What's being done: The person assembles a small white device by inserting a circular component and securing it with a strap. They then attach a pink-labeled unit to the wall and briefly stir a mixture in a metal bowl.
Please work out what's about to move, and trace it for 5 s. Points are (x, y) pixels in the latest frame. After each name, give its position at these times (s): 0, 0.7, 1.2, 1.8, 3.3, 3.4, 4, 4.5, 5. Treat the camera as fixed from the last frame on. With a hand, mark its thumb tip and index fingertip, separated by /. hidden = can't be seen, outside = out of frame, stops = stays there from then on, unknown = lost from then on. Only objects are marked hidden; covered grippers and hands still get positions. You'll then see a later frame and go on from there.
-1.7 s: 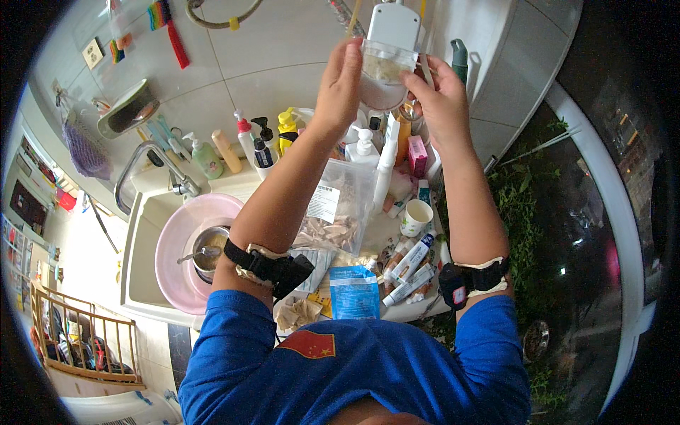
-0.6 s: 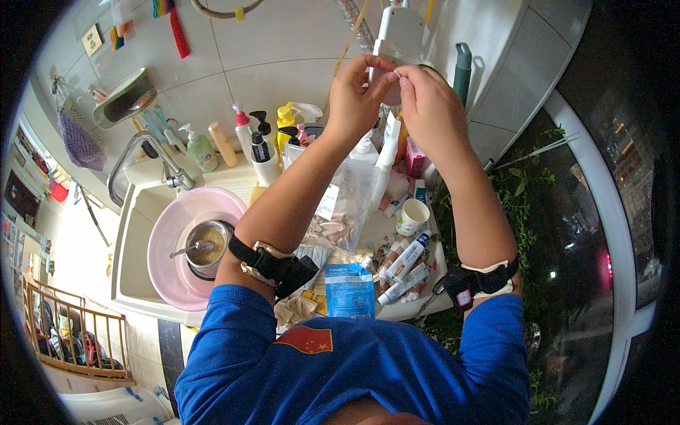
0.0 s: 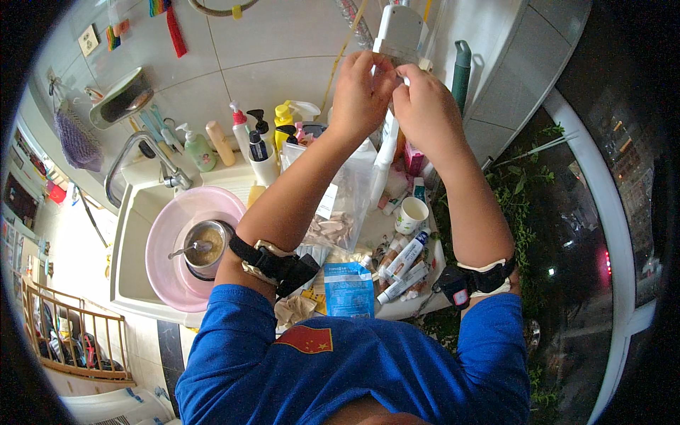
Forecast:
thin roll of clear tape: hidden (408, 85) (421, 86) (435, 81) hidden hidden (428, 90) (428, 92) (425, 99)
left hand: (393, 75)/(384, 68) (394, 77)/(387, 71) (384, 72)/(378, 67) (390, 75)/(380, 70) (374, 59)/(363, 61) (372, 58)/(365, 61) (363, 53)/(361, 48) (410, 69)/(396, 61) (400, 67)/(393, 63)
right hand: (401, 85)/(402, 74) (402, 90)/(407, 72) (420, 84)/(442, 59) (424, 73)/(429, 64) (419, 66)/(421, 64) (418, 64)/(420, 63) (408, 65)/(404, 56) (408, 67)/(406, 58) (413, 69)/(408, 70)

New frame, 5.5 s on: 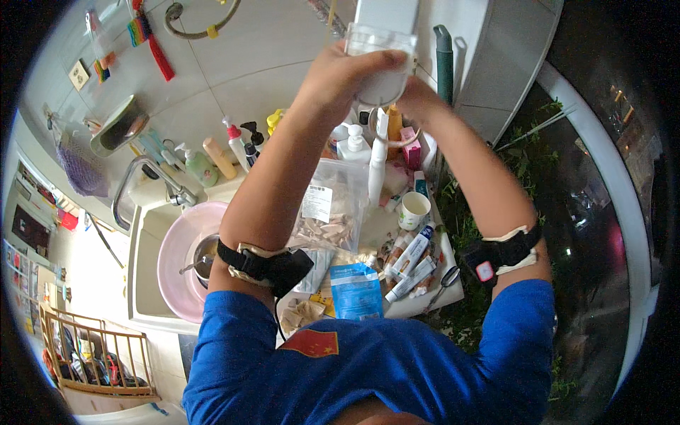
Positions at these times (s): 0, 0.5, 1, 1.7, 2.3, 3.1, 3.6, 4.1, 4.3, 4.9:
white power strip: (381, 45) (371, 51) (369, 47) (374, 51) (379, 52) (371, 50) (370, 51) (366, 47) stops
thin roll of clear tape: (395, 121) (431, 97) (397, 87) (389, 92) (387, 99) (371, 88) (315, 65) (349, 74) (353, 74) (354, 71)
left hand: (396, 59)/(392, 51) (382, 65)/(350, 39) (372, 80)/(372, 72) (376, 84)/(375, 79) (366, 74)/(373, 77) (342, 67)/(356, 67) (331, 84)/(339, 72) (359, 100)/(374, 84) (362, 97)/(377, 82) (364, 97)/(371, 83)
right hand: (373, 87)/(375, 91) (430, 72)/(427, 62) (399, 90)/(393, 69) (381, 82)/(390, 50) (416, 89)/(419, 66) (396, 79)/(387, 59) (388, 78)/(386, 60) (381, 79)/(383, 61) stops

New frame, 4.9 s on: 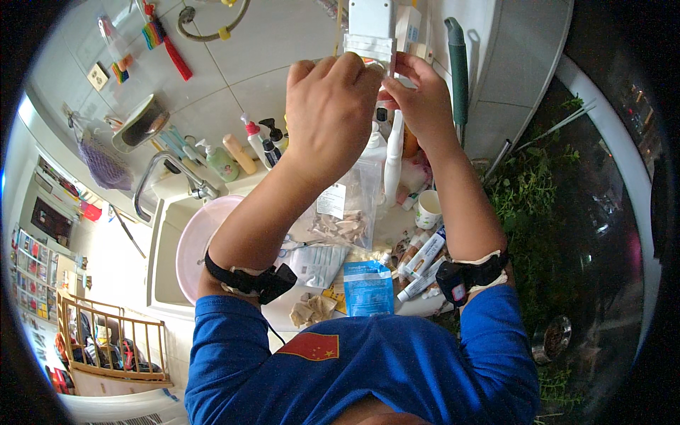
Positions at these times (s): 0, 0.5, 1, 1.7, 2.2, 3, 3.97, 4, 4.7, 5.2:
white power strip: (370, 40) (370, 41) (371, 42) (376, 46) (375, 47) (383, 47) (389, 47) (390, 47) (399, 45) (393, 32)
thin roll of clear tape: (356, 67) (362, 67) (363, 67) hidden hidden hidden hidden hidden (351, 82) (354, 120)
left hand: (368, 93)/(374, 79) (372, 91)/(381, 80) (370, 92)/(375, 83) (337, 69)/(338, 59) (340, 63)/(341, 53) (352, 60)/(347, 54) (364, 58)/(360, 58) (366, 58)/(362, 59) (369, 61)/(360, 61) (371, 94)/(367, 97)
right hand: (385, 76)/(388, 60) (383, 70)/(387, 59) (388, 62)/(386, 59) (397, 68)/(396, 62) (397, 64)/(393, 60) (404, 65)/(401, 62) (408, 56)/(402, 50) (408, 52)/(400, 46) (377, 60)/(394, 41) (367, 54)/(381, 27)

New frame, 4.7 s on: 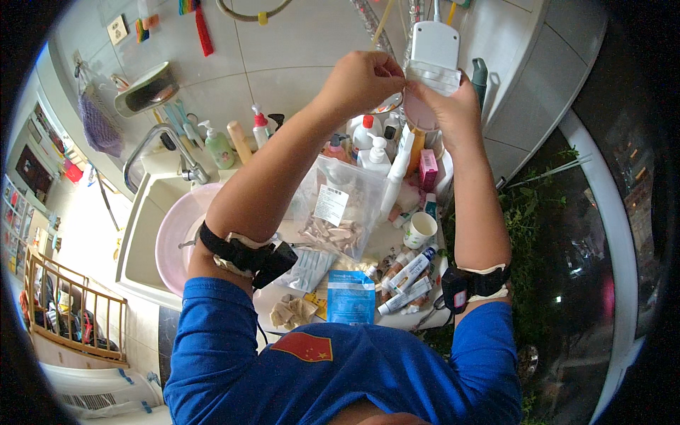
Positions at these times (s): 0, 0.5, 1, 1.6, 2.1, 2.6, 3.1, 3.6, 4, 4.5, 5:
white power strip: (432, 74) (435, 62) (437, 97) hidden hidden (425, 75) (426, 75) (433, 76) (429, 76) (439, 78) (442, 78)
thin roll of clear tape: (380, 98) (369, 133) (345, 200) (378, 266) (385, 260) (387, 267) stops
left hand: (404, 83)/(394, 80) (391, 113)/(386, 114) (359, 206)/(364, 191) (381, 283)/(384, 273) (382, 276)/(383, 269) (387, 292)/(390, 276) (401, 76)/(388, 68) (411, 50)/(425, 70) (400, 44)/(422, 73) (409, 49)/(424, 68) (418, 65)/(436, 62)
right hand: (410, 83)/(427, 69) (408, 76)/(423, 55) (436, 75)/(433, 70) (442, 71)/(430, 65) (434, 81)/(424, 80) (418, 86)/(424, 84) (420, 86)/(430, 78) (463, 98)/(432, 76) (462, 99)/(430, 76) (467, 102)/(445, 77) (468, 99)/(445, 76)

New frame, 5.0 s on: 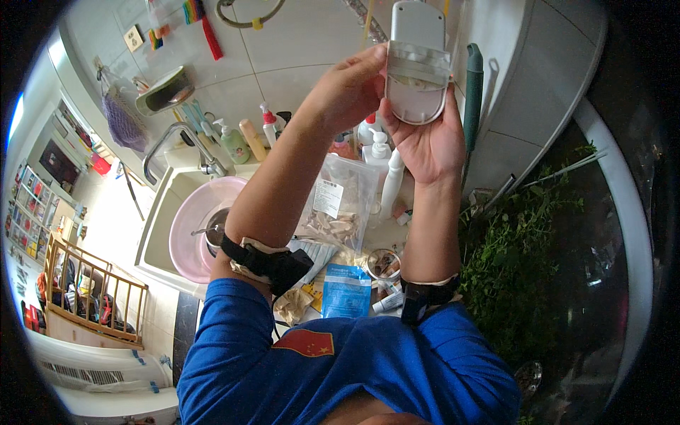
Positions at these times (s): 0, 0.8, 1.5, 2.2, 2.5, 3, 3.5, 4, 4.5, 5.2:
left hand: (386, 53)/(411, 48) (435, 71)/(396, 59) (428, 51)/(400, 63) (398, 70)/(358, 36) (398, 81)/(374, 52) (379, 74)/(370, 70) (422, 57)/(416, 60) (418, 56)/(412, 55) stops
right hand: (452, 84)/(421, 62) (442, 79)/(408, 61) (437, 79)/(411, 59) (441, 81)/(411, 59) (435, 82)/(405, 63) (439, 82)/(415, 64) (441, 81)/(425, 58) stops

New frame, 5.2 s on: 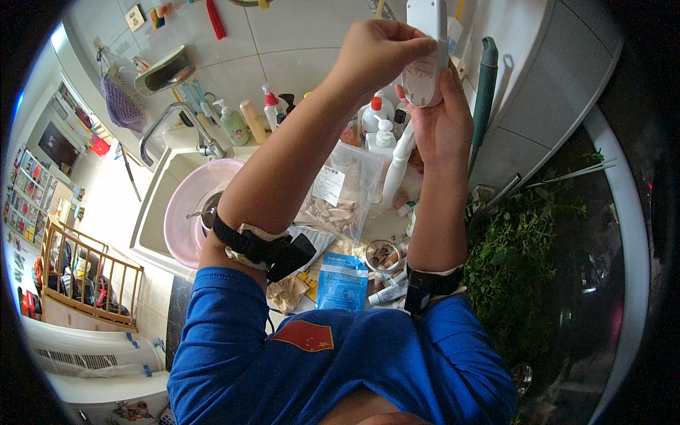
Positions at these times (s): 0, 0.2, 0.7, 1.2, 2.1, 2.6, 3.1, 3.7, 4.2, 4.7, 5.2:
left hand: (429, 46)/(424, 45) (429, 45)/(423, 43) (429, 40)/(422, 42) (431, 44)/(424, 42) (421, 38)/(417, 41) (436, 47)/(426, 42) (432, 47)/(431, 39) (433, 68)/(445, 50) (405, 43)/(386, 14) (422, 60)/(420, 34) (438, 72)/(427, 43)
right hand: (452, 71)/(437, 48) (451, 69)/(437, 46) (451, 68)/(434, 47) (452, 68)/(434, 46) (454, 70)/(431, 48) (458, 71)/(435, 48) (456, 69)/(433, 49) (454, 73)/(431, 53) (466, 71)/(432, 50) (483, 62)/(489, 55) (433, 48)/(439, 43)

